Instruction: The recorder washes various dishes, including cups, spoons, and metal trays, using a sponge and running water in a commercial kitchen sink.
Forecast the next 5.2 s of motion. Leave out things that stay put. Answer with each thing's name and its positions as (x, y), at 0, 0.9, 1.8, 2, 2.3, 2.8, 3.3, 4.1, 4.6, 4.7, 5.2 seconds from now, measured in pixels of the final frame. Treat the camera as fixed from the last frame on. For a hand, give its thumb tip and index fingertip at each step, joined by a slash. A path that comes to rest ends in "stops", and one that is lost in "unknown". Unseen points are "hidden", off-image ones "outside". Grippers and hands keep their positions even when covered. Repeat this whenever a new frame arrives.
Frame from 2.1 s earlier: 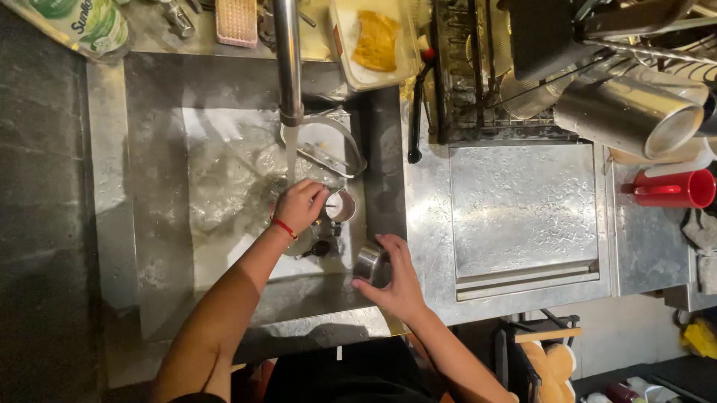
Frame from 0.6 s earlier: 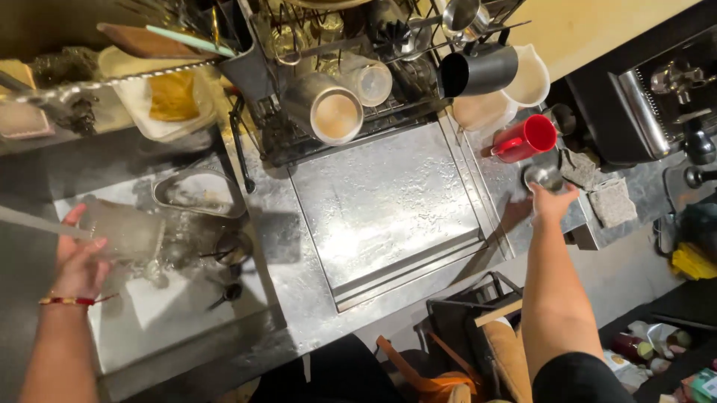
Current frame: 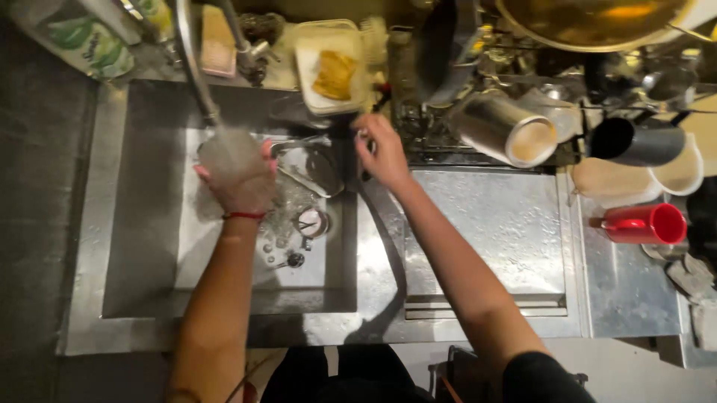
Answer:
ribbed clear glass: (233, 165) (254, 209) (248, 216) (247, 214) (224, 229) (225, 232) (223, 220) (247, 227) (281, 241) (289, 235) (280, 165)
yellow sponge: (334, 75) (270, 227) (256, 206) (253, 201) (248, 195) (265, 208) (249, 201) (249, 205) (283, 209) (307, 211) (307, 47)
left hand: (194, 170)/(241, 133) (267, 235)/(248, 181) (255, 239)/(234, 194) (260, 234)/(235, 192) (231, 230)/(215, 202) (205, 220)/(243, 217) (194, 218)/(242, 210) (251, 247)/(229, 226) (274, 261)/(263, 229) (275, 239)/(281, 216) (289, 194)/(265, 152)
right hand: (360, 140)/(356, 126) (277, 229)/(254, 219) (253, 230)/(249, 223) (248, 226)/(247, 223) (250, 190)/(254, 190) (245, 201)/(247, 211) (257, 171)/(229, 190) (226, 201)/(247, 216) (279, 212)/(292, 220) (297, 211)/(298, 213) (296, 60)/(303, 47)

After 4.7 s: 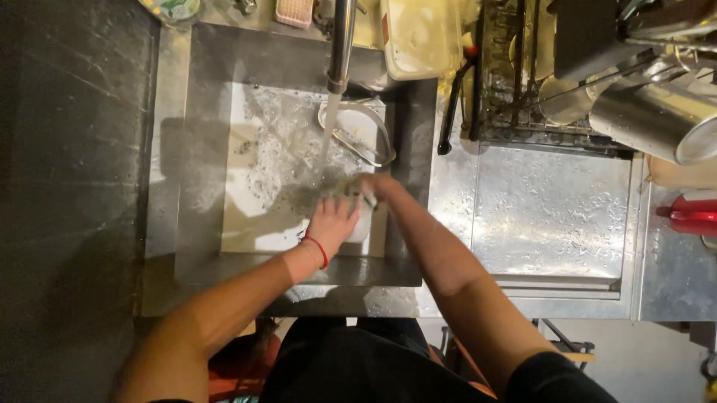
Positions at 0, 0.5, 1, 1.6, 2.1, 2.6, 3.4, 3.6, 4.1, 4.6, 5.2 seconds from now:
ribbed clear glass: (354, 219) (357, 148) (328, 153) (332, 162) (340, 161) (335, 146) (328, 145) (346, 154) (343, 150) (349, 137) (366, 173)
yellow sponge: (363, 193) (422, 23) (435, 47) stops
left hand: (337, 222)/(348, 200) (364, 180)/(341, 132) (354, 178)/(314, 135) (295, 152)/(340, 144) (307, 156)/(356, 152) (317, 132)/(323, 133) (324, 138)/(325, 100) (313, 117)/(344, 116) (309, 154)/(312, 173) (335, 213)/(331, 219) (314, 226)/(311, 231)
right hand: (351, 192)/(351, 194) (397, 33)/(407, 19) (278, 116)/(257, 96) (276, 107)/(272, 87) (314, 130)/(318, 117) (336, 190)/(353, 165) (378, 108)/(375, 120) (361, 148)/(355, 146) (334, 183)/(351, 137) (332, 171)/(361, 116) (360, 207)/(381, 152)

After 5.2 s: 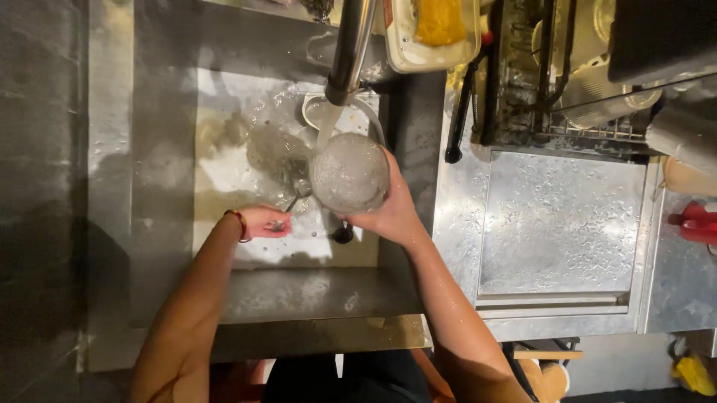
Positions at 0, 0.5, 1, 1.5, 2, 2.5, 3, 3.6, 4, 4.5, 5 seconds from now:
ribbed clear glass: (350, 174) (341, 205) (474, 221) outside outside hidden hidden hidden hidden hidden hidden
yellow sponge: (440, 20) (440, 20) (440, 20) (440, 20) (440, 20) (440, 20) outside (384, 90) (394, 126) (370, 160) (357, 227)
steel ladle spoon: (291, 205) (301, 140) (303, 102) (298, 141) (316, 129) (320, 118) (354, 139) (360, 161) (322, 171) (367, 175) (354, 167)
left hand: (292, 220)/(288, 227) (293, 158)/(299, 153) (315, 122)/(315, 110) (322, 152)/(321, 147) (321, 131)/(319, 118) (317, 119)/(330, 118) (339, 150)/(369, 157) (359, 186)/(358, 193) (322, 195)/(324, 216) (343, 192)/(353, 207) (356, 116)/(359, 127)
right hand: (342, 218)/(369, 145) (346, 252)/(376, 173) (467, 248)/(502, 200) outside (697, 101)/(692, 97) (530, 146)/(536, 136) outside (359, 76)/(360, 95) (422, 86)/(389, 103) (361, 141)/(362, 147) (341, 222)/(341, 223)

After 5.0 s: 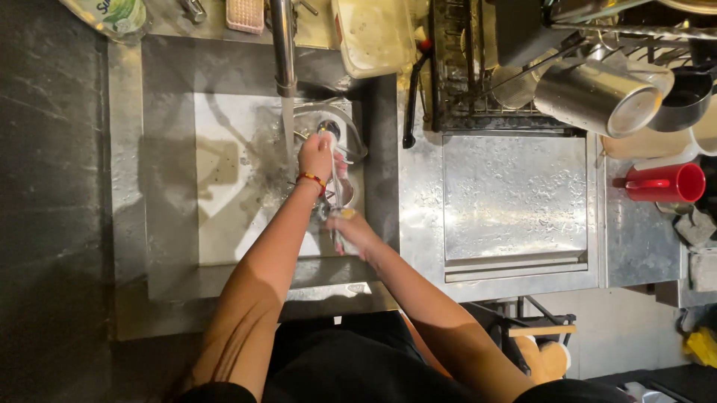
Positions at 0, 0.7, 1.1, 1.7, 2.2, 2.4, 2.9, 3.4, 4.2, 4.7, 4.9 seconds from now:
yellow sponge: (342, 227) (343, 144) (378, 29) (375, 41) (375, 41) (375, 41) (375, 41) (375, 41) (375, 41) (384, 41) (382, 45)
steel ladle spoon: (334, 177) (336, 175) (315, 157) (296, 164) (302, 170) (283, 152) (280, 160) (379, 228) hidden hidden hidden
small steel spoon: hidden hidden hidden hidden hidden hidden hidden (305, 143) (313, 134) (319, 139) (323, 138)
left hand: (330, 135)/(334, 144) (338, 182)/(342, 183) (301, 119)/(321, 126) (291, 140)/(303, 154) (315, 174)/(320, 179) (345, 208)/(344, 201) (337, 201)/(332, 197) (311, 148)/(312, 156) (312, 139)/(318, 143) (319, 147)/(321, 148) (319, 150)/(324, 158)
right hand: (325, 221)/(326, 223) (321, 140)/(340, 139) (357, 9)/outside (267, 144)/(267, 142) (291, 154)/(272, 148) (269, 154)/(264, 144) (267, 145)/(261, 138) (398, 221)/(386, 207) (716, 90)/outside (389, 50)/(390, 18) (369, 31)/(386, 2)

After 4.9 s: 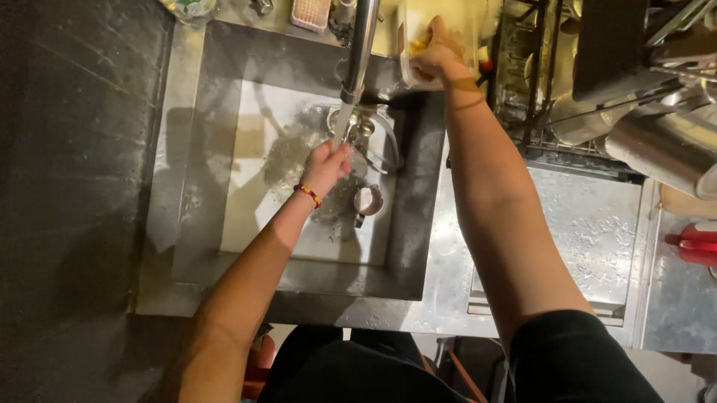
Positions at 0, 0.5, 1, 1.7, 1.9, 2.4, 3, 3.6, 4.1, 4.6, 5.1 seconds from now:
yellow sponge: (421, 47) (350, 133) (375, 125) (380, 103) (434, 34) (428, 43) stops
small steel spoon: (350, 132) (343, 148) (345, 150) (361, 138) (330, 123) (314, 129) (318, 124) (321, 134) (320, 144) (495, 207) outside
small steel pitcher: (367, 200) (367, 200) (367, 200) (367, 200) (367, 200) (367, 200) (367, 200) (367, 200) (355, 199) (347, 198) (324, 162)
left hand: (344, 144)/(347, 153) (340, 159)/(341, 159) (334, 173)/(332, 171) (348, 146)/(349, 145) (334, 142)/(341, 147) (325, 145)/(330, 130) (322, 145)/(323, 143) (321, 150)/(327, 154) (305, 150)/(314, 158) (354, 224)/(349, 221) (314, 170)/(310, 184)
right hand: (411, 31)/(432, 4) (350, 117)/(344, 108) (380, 99)/(366, 107) (402, 65)/(389, 75) outside (298, 107)/(315, 101) (325, 118)/(328, 122) (314, 112)/(322, 121) (327, 145)/(326, 134) (512, 204)/(508, 199) outside

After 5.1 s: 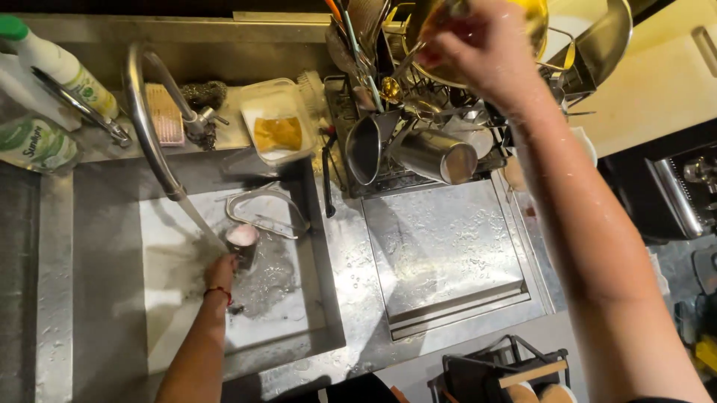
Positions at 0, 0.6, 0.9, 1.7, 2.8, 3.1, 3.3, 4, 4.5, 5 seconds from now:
small steel pitcher: (242, 243) (229, 245) (227, 229) (174, 246) (171, 256) (138, 237) (133, 250) stops
long thin spoon: hidden hidden hidden hidden hidden (257, 322) (210, 276) (161, 251) (155, 275) (159, 311)
black-handled knife: hidden hidden hidden hidden hidden hidden hidden hidden (230, 242) (202, 234)
left hand: (233, 254)/(234, 267) (222, 238)/(216, 238) (232, 210)/(222, 213) (179, 227)/(185, 228) (172, 258)/(182, 264) (177, 259)/(182, 260) (175, 274)/(165, 271) (171, 270)/(172, 278) (177, 286)/(181, 291) (185, 322)/(188, 323)
right hand: (438, 40)/(428, 30) (513, 231)/(516, 210) (337, 281)/(354, 253) (242, 136)/(235, 118) (289, 330)/(268, 311) (281, 312)/(281, 315) (236, 271)/(228, 268) (265, 326)/(244, 320) (223, 233)/(224, 243) (191, 245)/(196, 238)

